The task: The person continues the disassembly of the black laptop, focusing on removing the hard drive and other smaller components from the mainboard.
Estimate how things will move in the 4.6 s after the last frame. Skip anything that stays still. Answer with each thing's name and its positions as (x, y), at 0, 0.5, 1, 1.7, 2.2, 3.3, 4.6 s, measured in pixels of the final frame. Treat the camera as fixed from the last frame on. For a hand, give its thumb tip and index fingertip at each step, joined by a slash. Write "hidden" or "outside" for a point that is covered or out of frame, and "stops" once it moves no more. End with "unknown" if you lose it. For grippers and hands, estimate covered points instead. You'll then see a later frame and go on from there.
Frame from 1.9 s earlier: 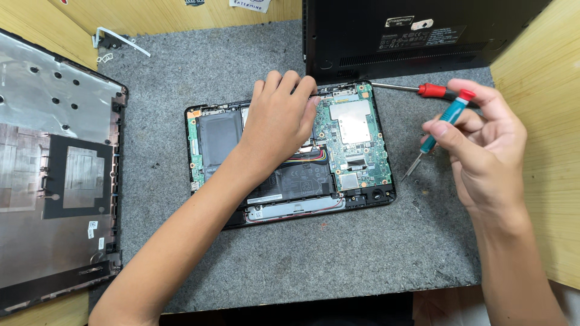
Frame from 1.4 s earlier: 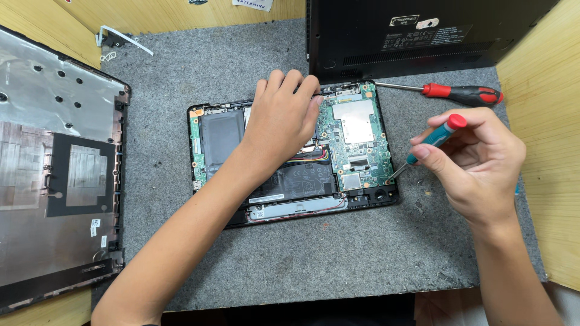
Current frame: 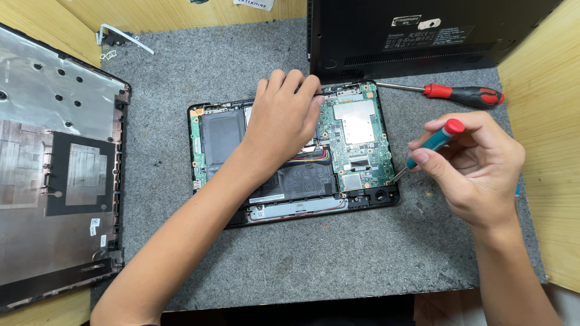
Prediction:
teal precision screwdriver with red cap: (427, 150) (435, 162) (427, 156) (410, 153) (429, 148) (427, 154) (450, 141)
right hand: (414, 150)/(437, 133) (437, 165)/(452, 144) (407, 168)/(444, 122) (406, 141)/(432, 118) (427, 127)/(437, 106) (410, 161)/(433, 118) (449, 136)/(495, 101)

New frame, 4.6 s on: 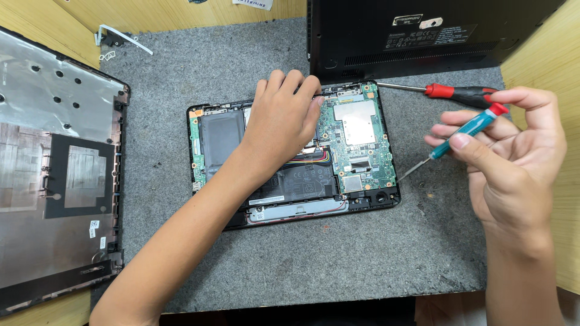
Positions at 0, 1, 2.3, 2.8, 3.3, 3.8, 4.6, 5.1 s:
teal precision screwdriver with red cap: (453, 142) (480, 124) (473, 140) (407, 134) (416, 131) (416, 133) (414, 138) (422, 138)
left hand: (318, 99)/(312, 96) (382, 151)/(381, 120) (394, 125)/(396, 115) (367, 135)/(365, 103) (366, 130)/(364, 102) stops
right hand: (453, 137)/(499, 101) (480, 111)/(527, 98) (491, 123)/(500, 104) (400, 121)/(413, 115) (403, 119)/(422, 109) (402, 124)/(422, 114) (402, 126)/(421, 119) (412, 123)/(434, 119)

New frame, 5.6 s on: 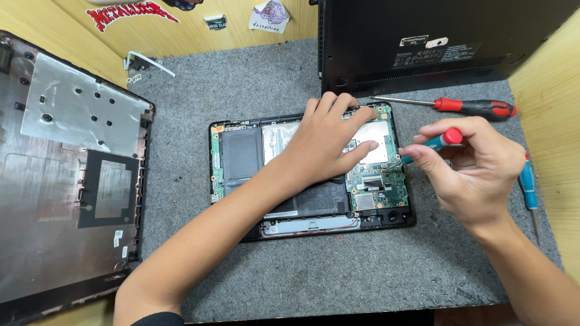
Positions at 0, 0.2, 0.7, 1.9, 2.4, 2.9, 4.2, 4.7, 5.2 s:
teal precision screwdriver with red cap: (421, 151) (421, 151) (412, 157) (413, 142) (416, 145) (418, 142) (415, 156) (404, 153) (396, 143)
left hand: (375, 144)/(373, 117) (375, 144)/(372, 117) (376, 145)/(374, 118) (420, 146)/(445, 125) (423, 154)/(448, 127) (425, 147)/(449, 120) (421, 164)/(430, 154) (429, 164)/(426, 141) (416, 156)/(394, 142)
right hand: (404, 145)/(427, 132) (404, 144)/(427, 134) (392, 156)/(398, 145) (406, 151)/(414, 157) (403, 153)/(411, 155) (403, 152)/(417, 159) (395, 167)/(399, 172) (404, 161)/(393, 156) (388, 164)/(396, 152)

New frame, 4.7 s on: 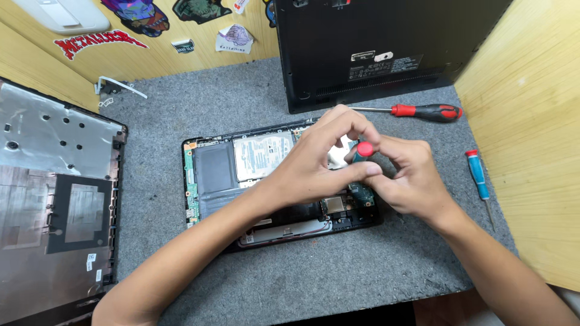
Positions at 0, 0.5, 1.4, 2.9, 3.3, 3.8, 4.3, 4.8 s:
teal precision screwdriver with red cap: (360, 158) (353, 149) (362, 141) (384, 136) (386, 132) (389, 130) (388, 132) (381, 140)
left hand: (378, 166)/(375, 145) (369, 159)/(349, 148) (370, 146)/(360, 135) (346, 153)/(349, 150) (346, 153)/(349, 151) (344, 154)/(349, 150) (341, 155)/(348, 149) (357, 144)/(369, 128)
right hand: (363, 165)/(354, 161) (350, 168)/(356, 157) (358, 162)/(355, 147) (370, 143)/(375, 130) (372, 140)/(378, 125) (376, 134)/(384, 122) (375, 136)/(382, 125) (368, 147)/(376, 140)

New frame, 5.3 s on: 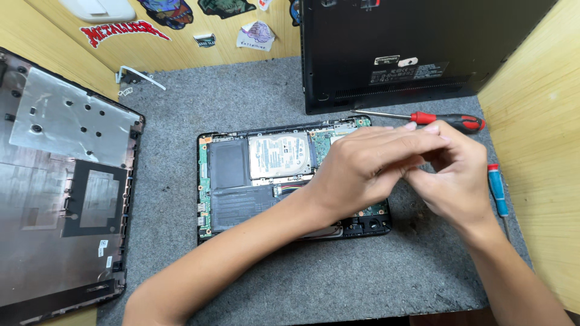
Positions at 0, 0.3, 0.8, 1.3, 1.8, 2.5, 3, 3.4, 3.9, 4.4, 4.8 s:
teal precision screwdriver with red cap: (402, 143) (402, 140) (404, 135) (394, 133) (407, 144) (405, 128) (394, 134) (411, 134) (392, 136) (430, 125) (437, 118)
left hand: (414, 158)/(439, 142) (419, 149)/(441, 127) (420, 146)/(431, 115) (396, 144)/(407, 125) (406, 150)/(435, 124) (411, 139)/(421, 113) (423, 147)/(397, 129) (409, 136)/(430, 122) (419, 150)/(394, 131) (384, 110)/(379, 122) (395, 152)/(392, 142)
right hand: (407, 159)/(413, 156) (407, 152)/(421, 160) (389, 152)/(398, 137) (395, 145)/(413, 167) (399, 158)/(400, 156) (391, 143)/(384, 146) (387, 159)/(395, 144) (383, 157)/(380, 139) (385, 158)/(395, 139) (421, 134)/(417, 120) (430, 121)/(432, 114)

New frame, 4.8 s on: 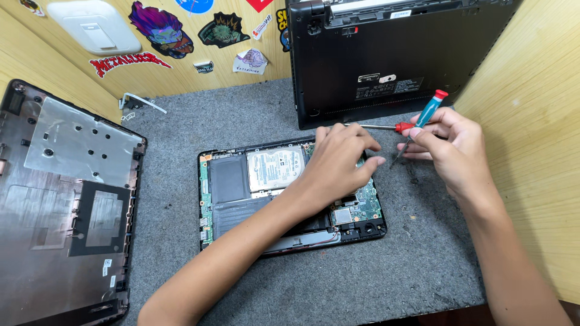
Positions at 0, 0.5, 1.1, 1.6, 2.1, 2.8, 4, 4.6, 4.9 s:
teal precision screwdriver with red cap: (418, 128) (450, 115) (451, 116) (382, 150) (375, 158) hidden (382, 167) (369, 156) (379, 161)
left hand: (383, 161)/(379, 152) (390, 161)/(388, 163) (386, 153)/(389, 147) (352, 159)/(359, 147) (350, 164)/(356, 155) (391, 156)/(404, 147) (393, 174)/(393, 164) (380, 161)/(381, 144) (383, 167)/(391, 159)
right hand: (411, 131)/(413, 125) (438, 120)/(444, 110) (437, 121)/(447, 118) (371, 162)/(377, 144) (367, 168)/(373, 155) (366, 174)/(371, 167) (370, 174)/(400, 181) (361, 172)/(358, 174) (362, 176)/(356, 160)

